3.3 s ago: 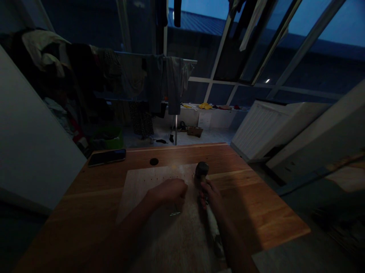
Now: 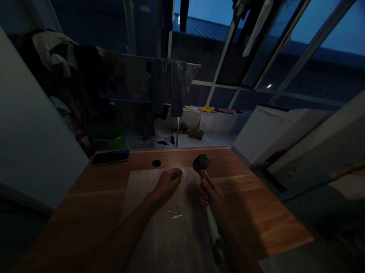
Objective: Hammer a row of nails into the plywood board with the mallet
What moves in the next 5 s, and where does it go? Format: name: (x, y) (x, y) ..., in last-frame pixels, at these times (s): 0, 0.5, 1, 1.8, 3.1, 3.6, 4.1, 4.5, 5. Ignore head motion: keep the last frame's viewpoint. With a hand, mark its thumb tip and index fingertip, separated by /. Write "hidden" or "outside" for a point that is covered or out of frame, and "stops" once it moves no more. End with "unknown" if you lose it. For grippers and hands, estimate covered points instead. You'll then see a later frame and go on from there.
mallet with black head and white handle: (208, 205) (198, 206) (197, 207) (195, 212) (198, 207) (197, 207) (196, 208) (193, 210) (190, 213)
left hand: (180, 178)/(184, 177) (179, 179)/(183, 178) (179, 179)/(183, 175) (181, 178)/(183, 172) (175, 208)/(177, 207) (174, 179)/(178, 177) (172, 178)/(176, 177) (172, 179)/(177, 174) (172, 180)/(177, 172)
right hand: (201, 179)/(198, 181) (191, 183)/(189, 183) (189, 185)/(187, 185) (187, 187)/(182, 184) (192, 182)/(191, 189) (191, 184)/(189, 186) (189, 186)/(188, 189) (183, 190)/(180, 188) (180, 191)/(176, 183)

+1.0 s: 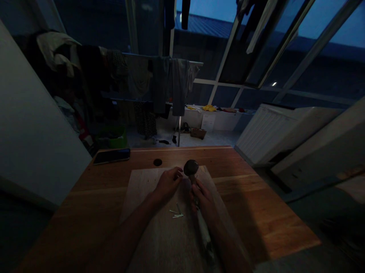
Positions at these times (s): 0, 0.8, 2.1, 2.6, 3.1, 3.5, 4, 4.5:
mallet with black head and white handle: (198, 207) (196, 211) (200, 207) (199, 206) (197, 207) (194, 210) (192, 213) (196, 208)
left hand: (181, 178)/(185, 174) (182, 178)/(184, 172) (176, 207)/(178, 206) (175, 178)/(179, 176) (174, 178)/(177, 177) (173, 178)/(178, 173) (174, 179)/(178, 171) (176, 185)/(175, 182)
right hand: (191, 185)/(188, 184) (188, 186)/(183, 183) (194, 182)/(193, 189) (192, 184)/(191, 186) (190, 185)/(189, 189) (185, 189)/(181, 187) (182, 190)/(178, 183) (188, 186)/(185, 186)

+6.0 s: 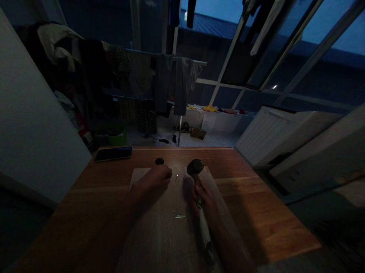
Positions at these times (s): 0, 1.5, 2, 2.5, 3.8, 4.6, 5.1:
mallet with black head and white handle: (200, 208) (188, 214) (188, 213) (194, 209) (193, 209) (180, 210) (180, 213)
left hand: (166, 180)/(168, 183) (170, 180)/(171, 180) (171, 181)/(172, 177) (178, 212)/(184, 212) (162, 181)/(163, 180) (162, 180)/(164, 179) (163, 181)/(165, 178)
right hand: (193, 185)/(192, 188) (179, 190)/(175, 184) (179, 190)/(174, 184) (188, 184)/(184, 186) (186, 185)/(186, 189) (172, 188)/(169, 181) (171, 189)/(168, 183)

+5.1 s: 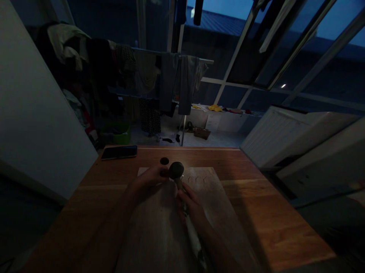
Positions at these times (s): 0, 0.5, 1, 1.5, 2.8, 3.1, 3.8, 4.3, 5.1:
mallet with black head and white handle: (187, 214) (203, 204) (201, 208) (198, 207) (186, 216) (214, 233) (214, 234) (213, 234) (175, 213)
small steel nail: hidden hidden (168, 182) (163, 174) (163, 177) stops
small steel nail: hidden hidden (184, 218) (184, 218) (184, 218) (184, 218) (153, 177) (156, 175) (152, 175)
left hand: (168, 181)/(171, 178) (190, 223)/(191, 220) (165, 189)/(170, 188) (160, 179)/(163, 182) (161, 179)/(164, 170) (177, 210)/(181, 208) (150, 182)/(154, 183) (156, 178)/(158, 173) (155, 178)/(158, 171)
right hand: (178, 189)/(174, 183) (198, 181)/(193, 181) (193, 182)/(189, 178) (190, 184)/(186, 180) (175, 192)/(170, 186) (201, 210)/(198, 204) (201, 210)/(197, 203) (201, 209)/(197, 202) (160, 187)/(159, 190)

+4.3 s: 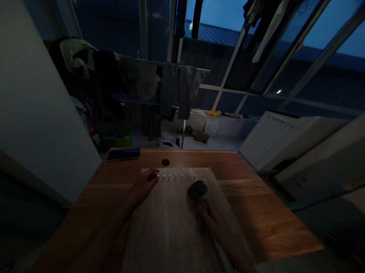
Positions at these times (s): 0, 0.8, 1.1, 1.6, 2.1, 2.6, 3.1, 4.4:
mallet with black head and white handle: (211, 230) (175, 209) (176, 208) (196, 214) (213, 218) stops
plywood board: (179, 220) (179, 220) (179, 220) (179, 220) (180, 213) (225, 203) (230, 201) (195, 209)
left hand: (158, 177)/(160, 173) (157, 177)/(160, 171) (157, 177)/(160, 171) (160, 179)/(158, 169) (140, 207)/(141, 200) (198, 211)/(200, 203) (207, 217)/(209, 207) (180, 173)/(180, 168)
right hand: (199, 204)/(196, 200) (162, 184)/(161, 188) (163, 186)/(161, 188) unknown

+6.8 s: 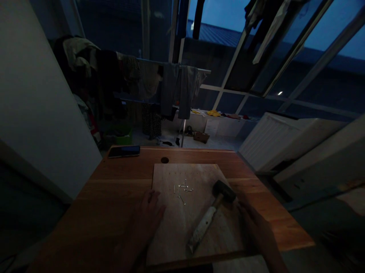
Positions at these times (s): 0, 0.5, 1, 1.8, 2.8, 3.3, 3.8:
mallet with black head and white handle: (210, 214) (210, 214) (210, 214) (189, 215) (215, 208) stops
plywood board: (192, 203) (137, 198) (145, 200) (173, 200) stops
left hand: (160, 204)/(160, 194) (104, 196)/(102, 191) (119, 207)/(119, 198) (188, 206)/(189, 192) (196, 188)/(195, 186) (196, 172)/(199, 171) (197, 171)/(200, 168)
right hand: (241, 207)/(236, 204) (188, 210)/(183, 201) (194, 214)/(188, 208) (192, 205)/(188, 205) (211, 202)/(212, 188) (210, 200)/(211, 188) (211, 199)/(211, 187)

